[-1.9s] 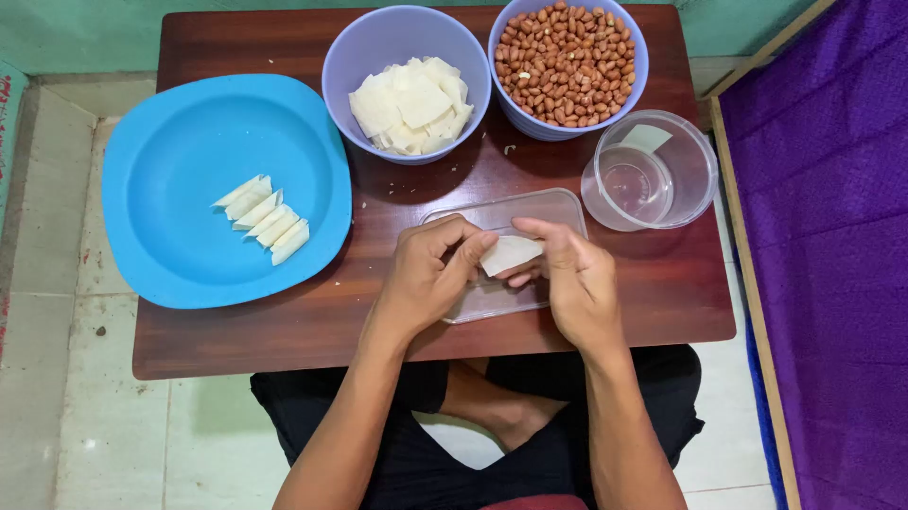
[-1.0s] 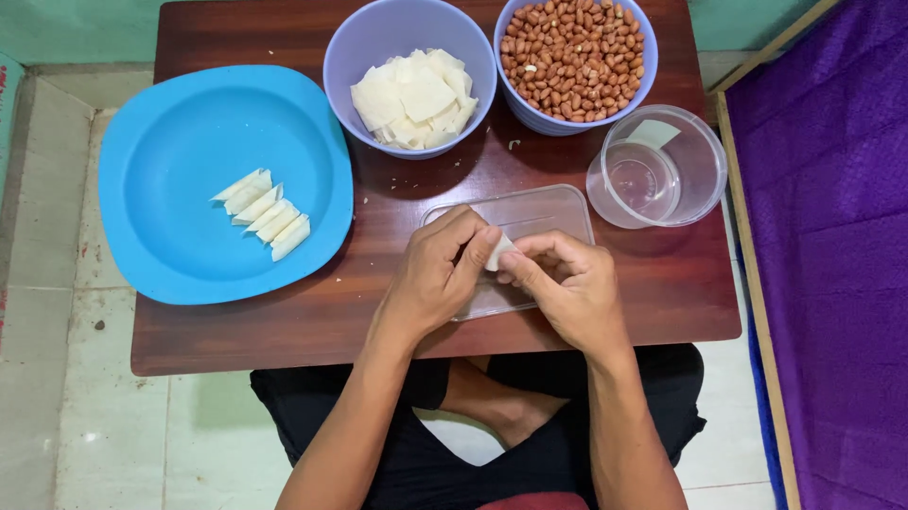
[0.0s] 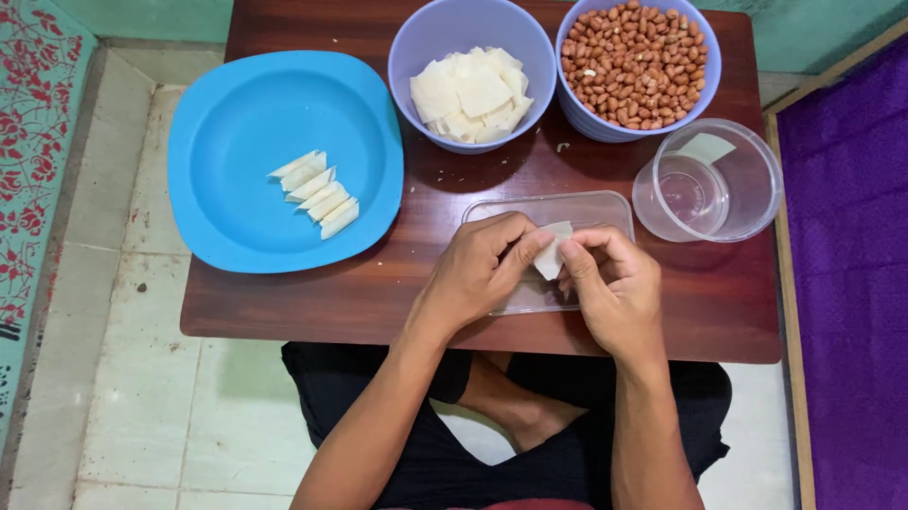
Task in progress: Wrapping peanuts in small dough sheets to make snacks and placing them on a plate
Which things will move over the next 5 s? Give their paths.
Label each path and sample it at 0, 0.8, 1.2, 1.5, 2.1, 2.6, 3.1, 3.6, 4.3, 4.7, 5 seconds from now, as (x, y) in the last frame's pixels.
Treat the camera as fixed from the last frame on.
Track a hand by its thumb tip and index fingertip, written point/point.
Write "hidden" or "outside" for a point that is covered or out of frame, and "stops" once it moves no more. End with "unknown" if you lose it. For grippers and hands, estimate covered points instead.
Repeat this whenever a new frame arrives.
small white dough sheet: (552, 249) (549, 272) (552, 268) (558, 247) (564, 239) (544, 249) (559, 250) (573, 239) (547, 250) (559, 257) (547, 263)
left hand: (548, 232)/(531, 257) (556, 240)/(542, 261) (568, 260)/(544, 261) (555, 248)/(563, 248) (545, 239)/(549, 237) (554, 263)/(547, 219) (542, 239)/(547, 230) (524, 229)/(530, 225) (552, 261)/(550, 231) (552, 258)/(552, 222) (547, 246)/(543, 265)
right hand: (568, 242)/(564, 244) (569, 244)/(568, 230) (571, 246)/(563, 253) (556, 253)/(559, 240) (591, 236)/(584, 237) (568, 254)/(579, 234) (579, 245)/(583, 235) (601, 241)/(602, 232) (565, 259)/(574, 235) (582, 254)/(606, 217) (553, 266)/(577, 216)

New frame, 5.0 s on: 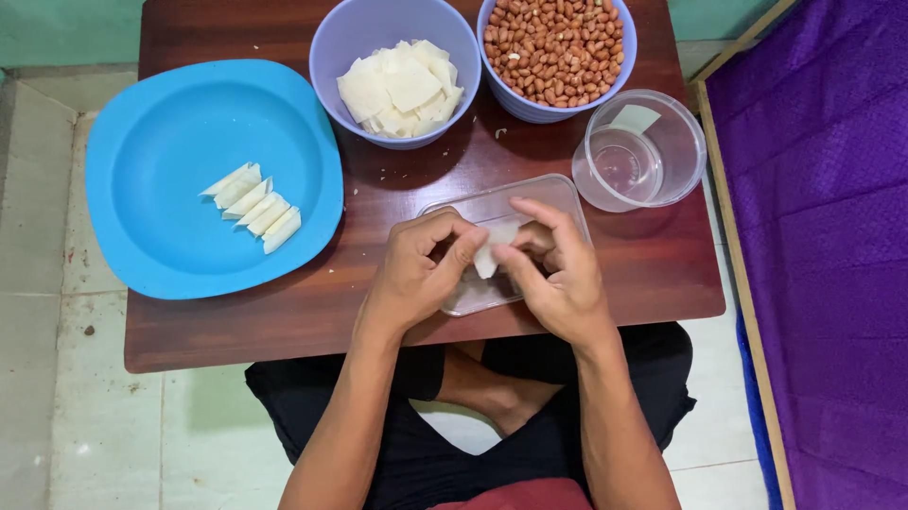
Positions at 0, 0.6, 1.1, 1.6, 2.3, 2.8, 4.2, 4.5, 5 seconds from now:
small white dough sheet: (492, 249) (485, 268) (486, 259) (489, 239) (482, 240) (501, 220) (498, 219) (502, 231) (500, 231)
left hand: (488, 232)/(487, 251) (490, 230)/(489, 243) (487, 219)/(462, 257) (452, 196)/(459, 241) (464, 208)/(469, 173) (482, 213)/(496, 203) (523, 61)/(540, 34) (499, 255)/(499, 240) (503, 268)/(500, 253)
right hand: (500, 251)/(516, 199) (494, 259)/(502, 197) (510, 252)/(510, 201) (517, 250)/(516, 202) (511, 255)/(505, 207) (520, 243)/(516, 236) (546, 99)/(545, 95) (523, 246)/(514, 245) (517, 261)/(508, 261)

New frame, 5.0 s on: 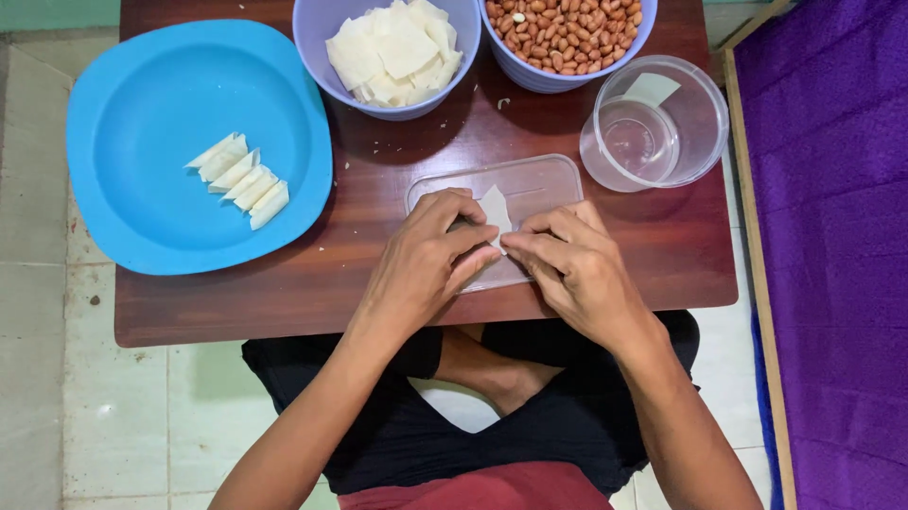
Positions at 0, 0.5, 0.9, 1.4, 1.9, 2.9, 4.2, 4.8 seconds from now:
left hand: (497, 253)/(495, 237) (496, 250)/(496, 241) (498, 245)/(493, 241) (507, 250)/(500, 240) (507, 244)/(502, 241) (490, 241)/(491, 238) (492, 230)/(488, 230) (492, 228)/(491, 223)
right hand: (511, 246)/(502, 246) (511, 242)/(506, 240) (512, 250)/(510, 243) (509, 238)/(514, 242) (518, 248)/(511, 246) (499, 248)/(499, 240) (499, 232)/(501, 228) (501, 225)/(503, 226)

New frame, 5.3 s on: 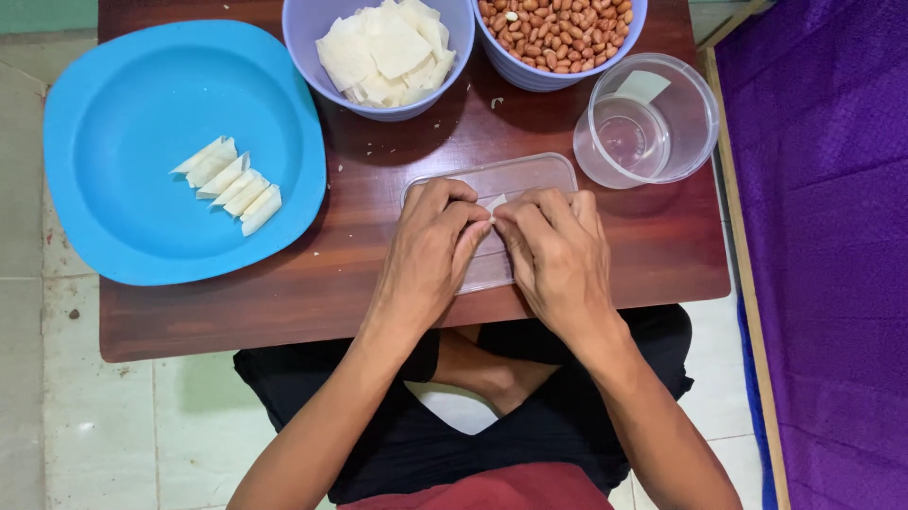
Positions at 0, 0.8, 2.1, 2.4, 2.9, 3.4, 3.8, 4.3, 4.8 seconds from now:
small white dough sheet: (494, 207) (494, 220) (486, 220) (486, 224) (480, 237) (492, 212) (553, 171) (568, 165) (568, 170)
left hand: (489, 223)/(485, 221) (493, 232)/(490, 225) (498, 229)/(477, 219) (501, 237)/(481, 228) (507, 257)/(483, 216) (497, 228)/(498, 211) (557, 185)/(560, 180) (569, 176)/(572, 173) (573, 184)/(569, 181)
right hand: (499, 220)/(501, 219) (508, 222)/(505, 223) (501, 222)/(484, 231) (496, 227)/(487, 226) (489, 236)/(473, 247) (503, 221)/(501, 214) (683, 158)/(661, 153) (658, 142)/(634, 164) (680, 138)/(631, 164)

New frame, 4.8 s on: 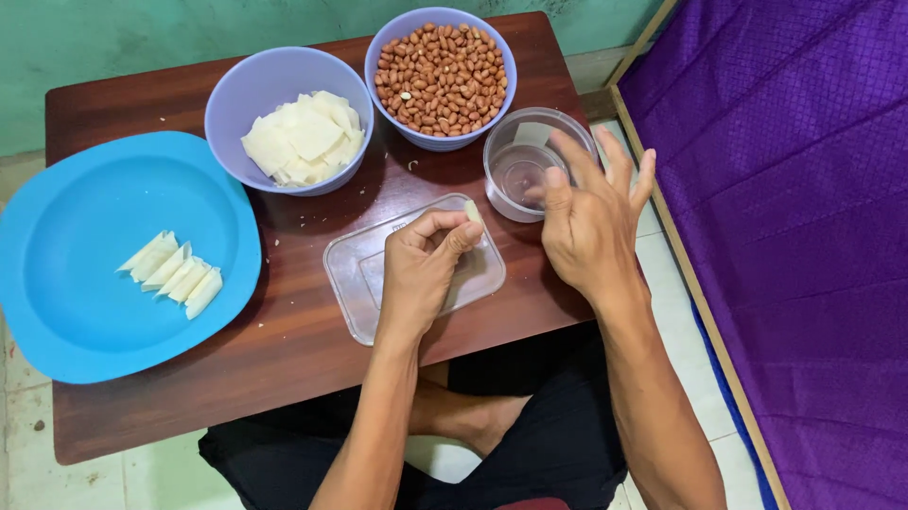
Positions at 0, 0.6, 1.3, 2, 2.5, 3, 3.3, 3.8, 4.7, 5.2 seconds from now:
small white dough sheet: (472, 214) (476, 217) (472, 218) (482, 228) (484, 228) (481, 233) (480, 243) (488, 251) (474, 255) (248, 309)
left hand: (478, 225)/(477, 223) (480, 221)/(483, 221) (476, 219)/(480, 217) (485, 233)/(491, 232) (489, 233)/(490, 225) (489, 239)/(482, 231) (497, 253)/(483, 228) (504, 271)/(497, 242) (486, 265)/(482, 248) (237, 326)/(233, 310)
right hand: (551, 175)/(527, 201) (525, 243)/(491, 223) (511, 252)/(482, 223) (499, 226)/(497, 217) (500, 233)/(497, 232) (497, 248)/(488, 240) (494, 263)/(482, 247) (496, 263)/(491, 256) (484, 265)/(491, 253) (256, 307)/(235, 278)

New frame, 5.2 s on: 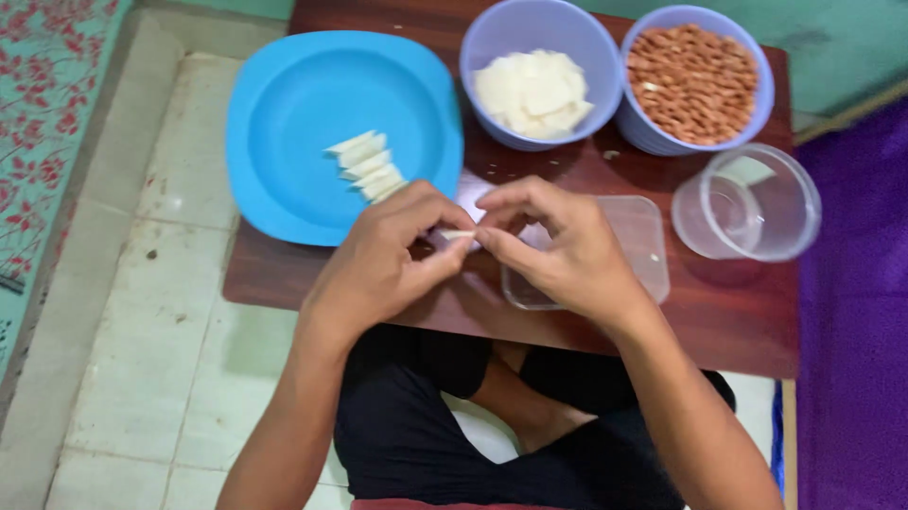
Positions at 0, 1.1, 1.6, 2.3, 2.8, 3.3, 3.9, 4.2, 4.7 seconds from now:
small white dough sheet: (458, 234) (353, 132) stops
small white dough sheet: (546, 91) (546, 91) (546, 91) (512, 83) (548, 56) (611, 212) (608, 244) (604, 247) (610, 239)
left hand: (470, 247)/(472, 231) (334, 121)/(340, 134) (331, 109)/(340, 115) (485, 53)/(503, 39) (488, 46)/(499, 27) (613, 214)/(610, 210) (622, 227)/(616, 240) (619, 225)/(617, 239) (630, 252)/(627, 232)
right hand: (481, 236)/(479, 203) (369, 110)/(339, 100) (379, 116)/(345, 103) (509, 103)/(510, 61) (573, 54)/(568, 34) (671, 192)/(650, 174) (624, 244)/(629, 221) (630, 244)/(635, 210) (636, 240)/(641, 210)

